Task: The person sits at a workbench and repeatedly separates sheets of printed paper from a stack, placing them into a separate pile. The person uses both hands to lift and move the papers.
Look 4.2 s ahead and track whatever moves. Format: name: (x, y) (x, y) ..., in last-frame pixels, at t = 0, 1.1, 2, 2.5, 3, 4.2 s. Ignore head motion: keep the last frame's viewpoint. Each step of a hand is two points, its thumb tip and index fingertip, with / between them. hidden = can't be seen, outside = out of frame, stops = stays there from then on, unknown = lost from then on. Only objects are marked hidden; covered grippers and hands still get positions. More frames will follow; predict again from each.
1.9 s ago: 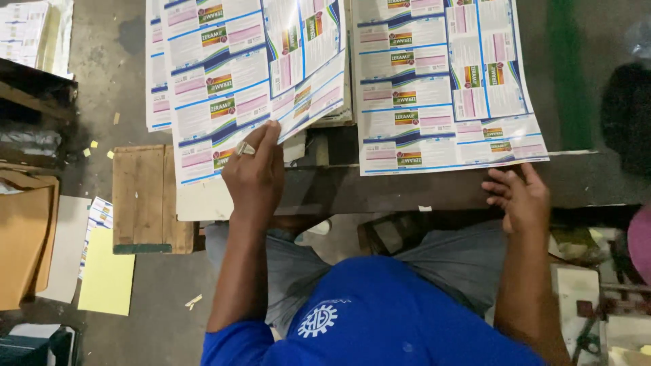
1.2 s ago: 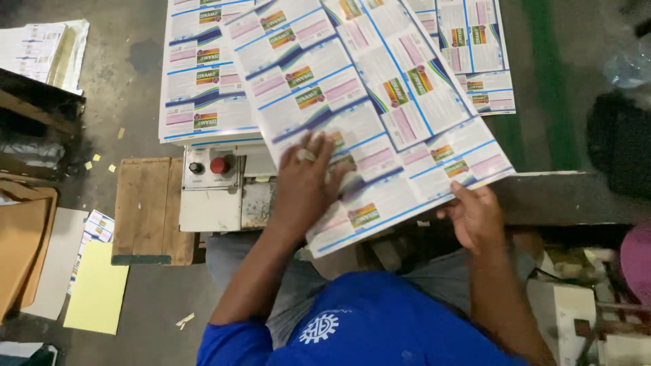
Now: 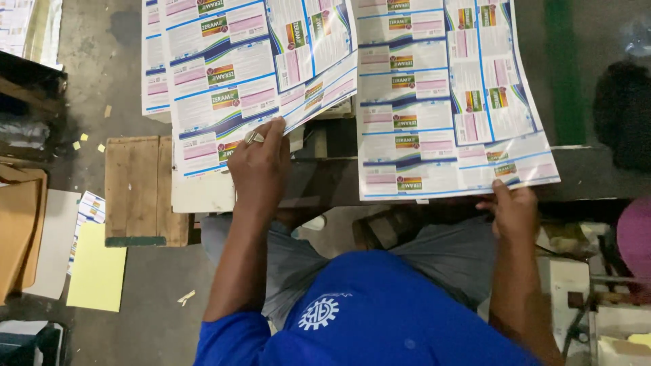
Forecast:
printed label sheet: (450, 86) (485, 24) hidden hidden hidden hidden
printed label sheet: (259, 66) (390, 103) (446, 108) (431, 56) (431, 56) hidden
printed label sheet: hidden (201, 52) (255, 67) (251, 62) (321, 77) (448, 104)
printed label sheet: hidden hidden hidden hidden (163, 39) (247, 77)
left hand: (282, 134)/(281, 121) (306, 129)/(299, 109) (277, 134)/(275, 120) (286, 155)/(291, 133) (366, 185)/(362, 155) (259, 133)/(259, 117)
right hand: (497, 183)/(494, 175) (478, 177)/(476, 164) (496, 208)/(497, 201) (489, 179)/(494, 166) (424, 169)/(417, 161) (505, 206)/(502, 198)

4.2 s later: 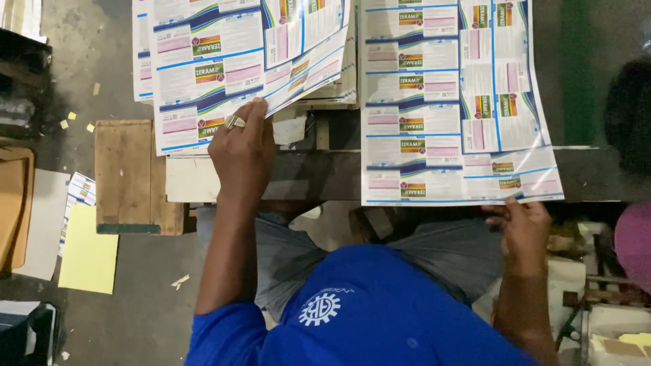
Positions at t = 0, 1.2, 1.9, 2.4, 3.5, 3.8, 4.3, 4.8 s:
printed label sheet: (456, 91) outside outside hidden hidden hidden hidden hidden
printed label sheet: (249, 56) (419, 85) (472, 117) (458, 77) (517, 10) hidden hidden hidden
printed label sheet: hidden outside (235, 19) (249, 37) (432, 85) (468, 99) (456, 90) (449, 47)
printed label sheet: hidden hidden hidden hidden (223, 13) (239, 22) (249, 39) (250, 38)
left hand: (262, 118)/(262, 101) (263, 106)/(238, 72) (242, 109)/(243, 99) (262, 123)/(262, 111) (291, 99)/(264, 62) (263, 103)/(253, 78) (265, 114)/(265, 97) (268, 126)/(270, 105)
right hand: (510, 198)/(507, 189) (493, 176)/(492, 165) (516, 216)/(515, 209) (494, 153)/(494, 146) (496, 170)/(495, 157) (517, 199)/(517, 190) (498, 188)/(496, 181) (487, 152)/(494, 138)

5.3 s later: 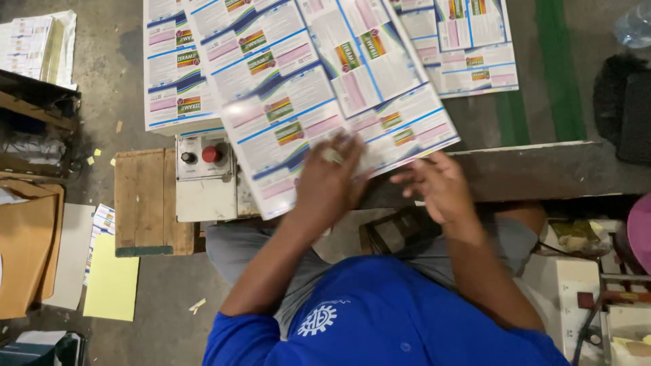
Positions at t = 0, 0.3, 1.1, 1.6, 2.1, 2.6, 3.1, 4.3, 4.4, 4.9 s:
printed label sheet: (315, 86) (317, 86) (445, 109) (416, 72) (416, 12) (416, 12) (416, 12) hidden hidden hidden
printed label sheet: (175, 61) (175, 61) (175, 61) (226, 66) (220, 56) (323, 71) (442, 92) (442, 21) stops
printed label sheet: hidden hidden hidden hidden hidden (173, 58) (173, 58) (269, 69) (307, 73) (396, 97)
left hand: (364, 169)/(357, 138) (311, 130)/(298, 106) (268, 120)/(248, 93) (252, 126)/(249, 111) (260, 138)/(261, 120) (372, 173)/(365, 143) (274, 126)/(250, 95) (340, 156)/(343, 136) (374, 170)/(377, 146) (292, 115)/(263, 85)
right hand: (417, 165)/(409, 155) (436, 160)/(425, 148) (542, 207)/(540, 199) (500, 162)/(499, 153) (471, 122)/(472, 109) (427, 148)/(422, 135) (516, 185)/(516, 176) (422, 155)/(419, 137) (406, 163)/(398, 146) (502, 169)/(499, 158)

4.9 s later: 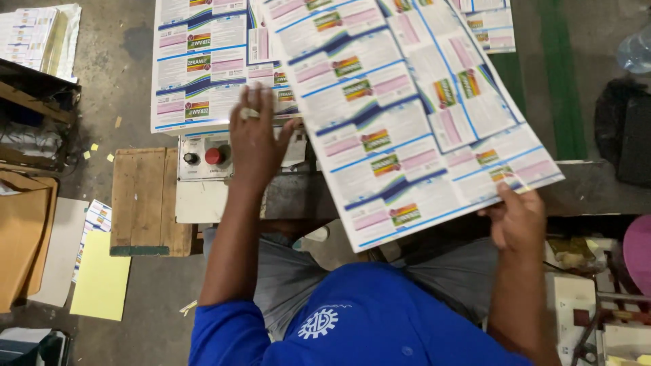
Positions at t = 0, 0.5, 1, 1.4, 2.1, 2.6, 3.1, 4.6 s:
printed label sheet: (405, 112) (459, 117) (436, 72) (471, 45) (471, 45) hidden hidden hidden
printed label sheet: (214, 56) (246, 69) (253, 77) (297, 92) (430, 107) (454, 124) (438, 85) hidden
printed label sheet: hidden hidden hidden (170, 73) (170, 73) (252, 69) (254, 77) (459, 123)
printed label sheet: hidden hidden hidden hidden hidden (159, 70) (159, 70) (243, 66)
left hand: (298, 123)/(272, 92) (265, 134)/(264, 117) (275, 147)/(274, 130) (353, 175)/(355, 155) (289, 128)/(257, 92) (272, 130)/(272, 118) (286, 143)/(285, 131) (261, 129)/(260, 115)
right hand: (500, 184)/(498, 173) (527, 209)/(526, 201) (493, 155)/(494, 147) (421, 182)/(420, 162) (504, 203)/(499, 196) (514, 224)/(509, 219) (489, 163)/(487, 157) (519, 219)/(518, 214)

